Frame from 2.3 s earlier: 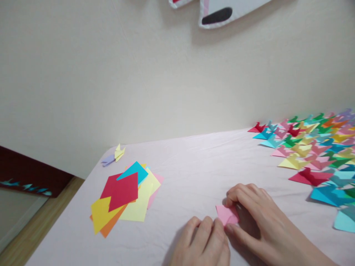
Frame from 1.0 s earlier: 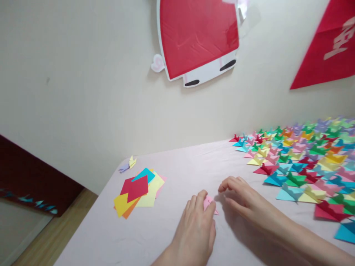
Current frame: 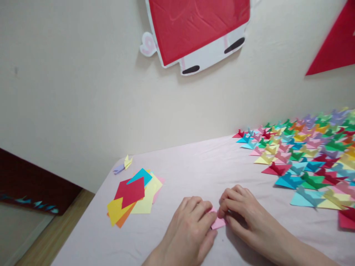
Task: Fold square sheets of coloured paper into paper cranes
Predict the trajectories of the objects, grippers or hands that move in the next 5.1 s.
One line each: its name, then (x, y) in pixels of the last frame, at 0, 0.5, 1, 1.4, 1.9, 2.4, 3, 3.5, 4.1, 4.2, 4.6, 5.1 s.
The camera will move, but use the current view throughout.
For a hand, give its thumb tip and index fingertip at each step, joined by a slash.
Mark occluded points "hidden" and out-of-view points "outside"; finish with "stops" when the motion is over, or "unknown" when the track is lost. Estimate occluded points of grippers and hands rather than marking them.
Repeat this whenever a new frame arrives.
pink folded origami paper: (217, 220) (216, 216) (215, 215) (215, 213) (213, 216) stops
left hand: (212, 230)/(218, 223) (210, 215)/(212, 220) (207, 215)/(209, 218) (208, 215)/(210, 218) (208, 215)/(212, 216) (208, 217)/(214, 216) (208, 217)/(212, 216) (207, 218)/(213, 216) (209, 219)/(214, 214) (207, 220)/(214, 215) (204, 219)/(214, 216) (203, 222)/(213, 216)
right hand: (228, 213)/(221, 222) (226, 215)/(223, 224) (220, 214)/(224, 224) (217, 213)/(223, 223) (221, 215)/(221, 223) (221, 215)/(218, 221) (215, 214)/(217, 218) (231, 223)/(219, 221) (222, 217)/(218, 220) (225, 218)/(218, 221) (218, 214)/(218, 219) (233, 220)/(216, 218)

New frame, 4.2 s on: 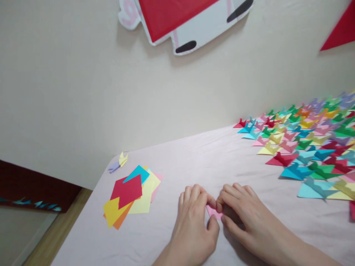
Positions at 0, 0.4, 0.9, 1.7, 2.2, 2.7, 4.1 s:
pink folded origami paper: (214, 213) (213, 212) (215, 213) (219, 211) (224, 213) (221, 209) (226, 213)
left hand: (209, 217)/(217, 212) (206, 217)/(217, 213) (205, 220)/(216, 213) (212, 209)/(218, 210) (217, 215)/(223, 213) (215, 211)/(220, 210) (220, 209)/(220, 212)
right hand: (228, 214)/(221, 218) (221, 211)/(221, 216) (237, 216)/(219, 214) (229, 215)/(227, 218) (237, 217)/(227, 217) (228, 207)/(227, 211) (226, 209)/(231, 216)

